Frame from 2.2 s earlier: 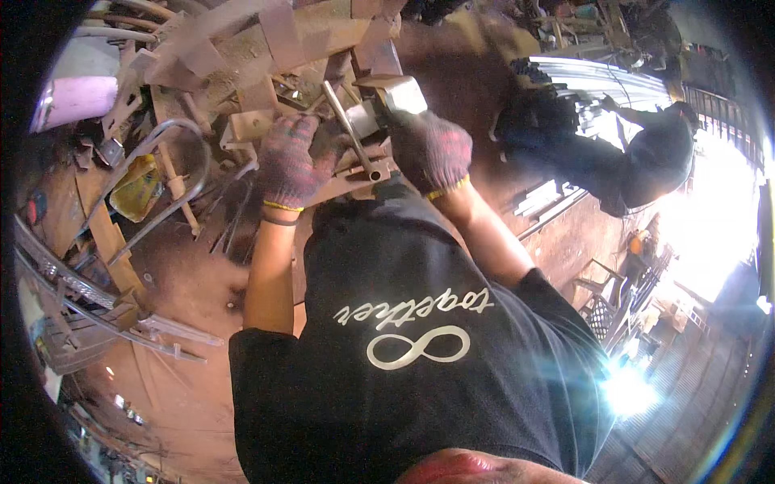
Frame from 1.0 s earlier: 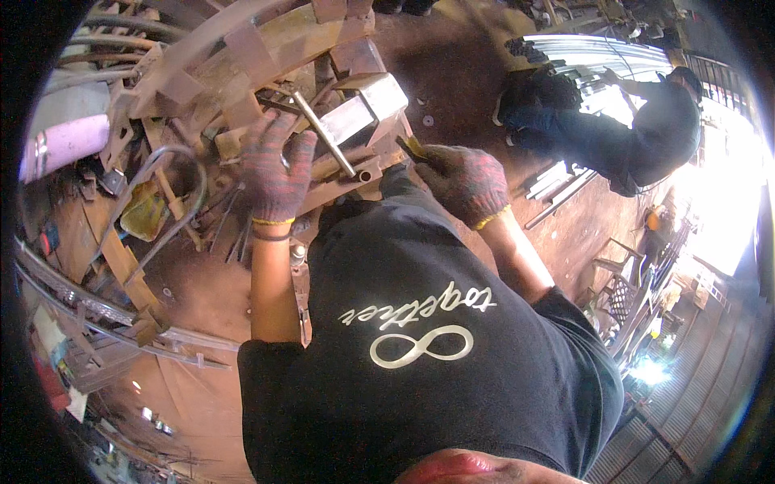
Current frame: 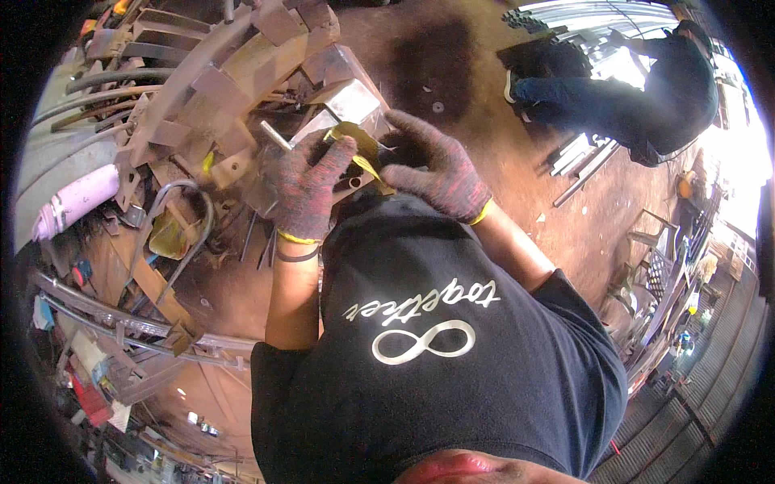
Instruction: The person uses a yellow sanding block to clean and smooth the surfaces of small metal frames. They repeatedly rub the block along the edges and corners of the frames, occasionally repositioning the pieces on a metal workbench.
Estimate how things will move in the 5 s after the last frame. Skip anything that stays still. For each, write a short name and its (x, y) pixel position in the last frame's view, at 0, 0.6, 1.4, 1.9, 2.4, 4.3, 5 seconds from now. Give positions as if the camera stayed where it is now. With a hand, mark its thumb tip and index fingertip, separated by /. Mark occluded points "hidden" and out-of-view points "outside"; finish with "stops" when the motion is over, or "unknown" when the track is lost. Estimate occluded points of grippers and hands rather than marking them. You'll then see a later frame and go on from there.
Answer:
yellow-backed sandpaper piece: (357, 148) (351, 154) (330, 145) (321, 121) (322, 115) (353, 102) (412, 28)
left hand: (348, 136)/(349, 133) (326, 146)/(332, 138) (301, 142)/(288, 115) (314, 136)/(292, 89) (335, 135)/(295, 96) (309, 104)/(295, 87) (337, 115)/(311, 92)
right hand: (384, 173)/(390, 114) (379, 171)/(383, 149) (364, 199)/(364, 141) (355, 146)/(340, 123) (356, 147)/(349, 123) (363, 126)/(363, 104) (403, 64)/(413, 49)

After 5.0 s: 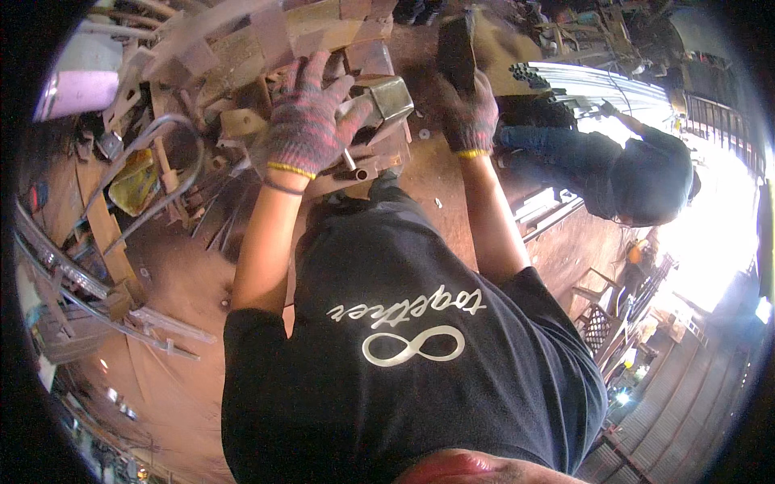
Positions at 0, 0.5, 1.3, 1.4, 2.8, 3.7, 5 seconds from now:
yellow-backed sandpaper piece: (457, 52) (454, 123) (369, 104) (369, 101) (352, 141) (361, 107) (351, 97)
steel bracket with cross tube: (373, 104) (360, 109) (378, 89) (378, 89) (354, 107) (338, 115) (335, 121)
left hand: (364, 106)/(346, 76) (360, 135)/(343, 92) (356, 124)/(364, 92) (360, 117)/(357, 81) (367, 142)/(329, 103) (329, 121)/(287, 91) (336, 129)/(297, 91)
right hand: (437, 81)/(449, 71) (438, 147)/(444, 140) (382, 136)/(388, 107) (384, 134)/(388, 106) (389, 156)/(375, 118) (373, 121)/(376, 124) (355, 102)/(367, 118)

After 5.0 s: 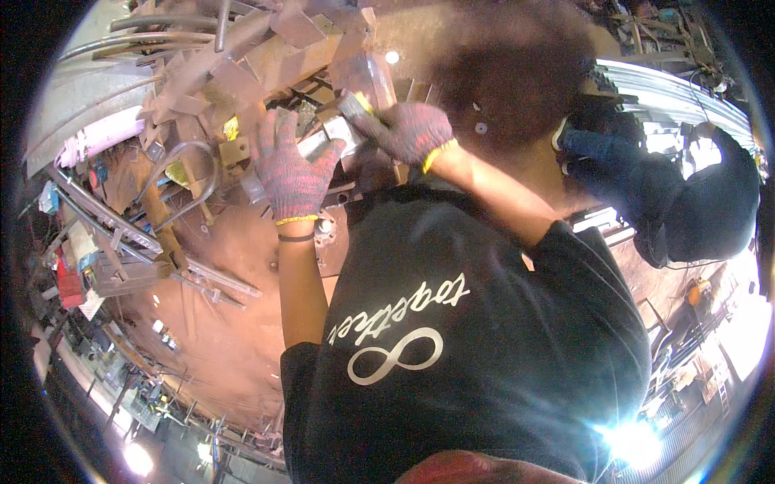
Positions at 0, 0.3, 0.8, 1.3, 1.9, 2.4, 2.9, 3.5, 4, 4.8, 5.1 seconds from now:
yellow-backed sandpaper piece: (356, 109) (357, 103) (359, 115) (357, 95) (347, 90) (360, 124) (345, 108) (362, 107) (341, 121) (335, 128) (326, 126)
left hand: (336, 145)/(293, 112) (334, 143)/(292, 114) (337, 142)/(297, 113) (339, 143)/(295, 113) (341, 145)/(303, 114) (338, 146)/(302, 112) (324, 138)/(297, 117) (321, 135)/(296, 119) (309, 132)/(296, 118) (292, 135)/(292, 116) (289, 135)/(290, 119)
right hand: (353, 118)/(379, 127) (352, 114)/(383, 127) (354, 124)/(392, 141) (351, 119)/(389, 130) (349, 112)/(379, 122) (357, 126)/(392, 135) (349, 124)/(382, 126) (364, 121)/(396, 116) (350, 122)/(362, 88) (340, 128)/(345, 88) (342, 128)/(342, 84)

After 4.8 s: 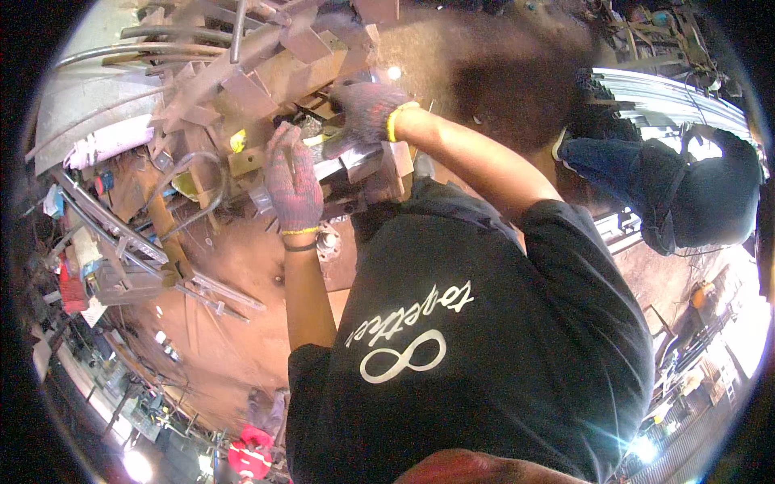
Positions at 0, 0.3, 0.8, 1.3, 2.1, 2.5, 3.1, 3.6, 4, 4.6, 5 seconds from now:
yellow-backed sandpaper piece: (338, 143) (330, 141) (325, 140) (321, 141) (333, 136) (324, 146) hidden hidden hidden hidden hidden
steel bracket with cross tube: (340, 163) (339, 161) (340, 162) (340, 163) (330, 159) (325, 162) (307, 165) (291, 167) (303, 161) (291, 168) (273, 169)
left hand: (297, 149)/(296, 131) (295, 150)/(295, 134) (294, 148)/(295, 132) (295, 149)/(296, 132) (304, 151)/(291, 141) (303, 148)/(288, 137) (300, 149)/(275, 136) (259, 159)/(248, 146) stops
right hand: (342, 143)/(346, 105) (344, 143)/(343, 101) (340, 141)/(349, 110) (334, 143)/(337, 104) (342, 149)/(340, 111) (333, 147)/(343, 115) (273, 151)/(289, 139) (288, 163)/(297, 131) (290, 149)/(300, 123) (293, 168)/(284, 130) (284, 179)/(274, 138)

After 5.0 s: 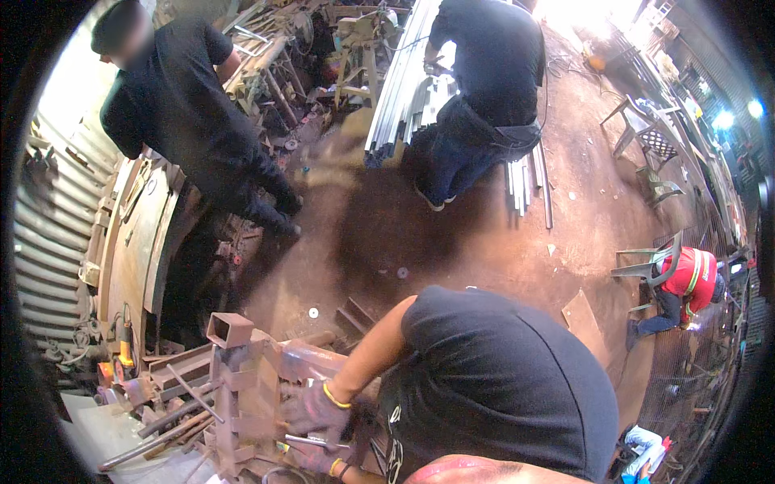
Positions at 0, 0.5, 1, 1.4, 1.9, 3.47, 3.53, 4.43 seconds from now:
steel bracket with cross tube: (315, 438) (317, 438) (319, 422) (320, 426) (317, 422) (327, 402) (325, 407) (330, 419)
left hand: (300, 440)/(285, 438) (299, 444)/(283, 441) (296, 443)/(280, 439) (296, 441)/(279, 437) (299, 441)/(282, 436) (301, 431)/(300, 432) stops
right hand: (316, 439)/(287, 425) (318, 439)/(282, 416) (291, 416)/(275, 395) (309, 422)/(297, 406) (297, 421)/(288, 399) (321, 413)/(313, 397) (291, 395)/(281, 373) (326, 429)/(297, 415)

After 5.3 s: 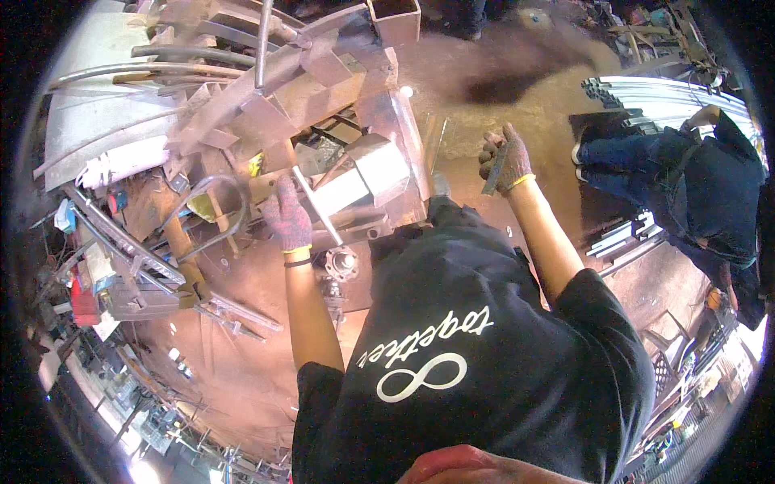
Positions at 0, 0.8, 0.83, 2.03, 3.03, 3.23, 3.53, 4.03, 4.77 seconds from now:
yellow-backed sandpaper piece: (495, 169) (402, 171) (396, 167) (473, 153) (356, 168) (349, 175) (351, 179) (362, 144) (382, 101)
steel bracket with cross tube: (348, 188) (346, 187) (346, 187) (339, 163) (335, 165) (326, 164) (327, 164) (351, 161) (350, 161)
left hand: (280, 182)/(291, 180) (392, 208)/(388, 197) (389, 206)/(387, 197) (297, 181)/(287, 175) (328, 205)/(294, 180) (323, 201)/(293, 178) (324, 201)/(300, 182) (322, 197)/(297, 174) (319, 198)/(297, 176)
right hand: (504, 123)/(489, 136) (449, 113)/(400, 128) (446, 114)/(399, 130) (466, 147)/(466, 135) (363, 184)/(349, 168) (365, 191)/(348, 182) (369, 185)/(351, 180) (389, 158)/(373, 156) (400, 119)/(383, 107)

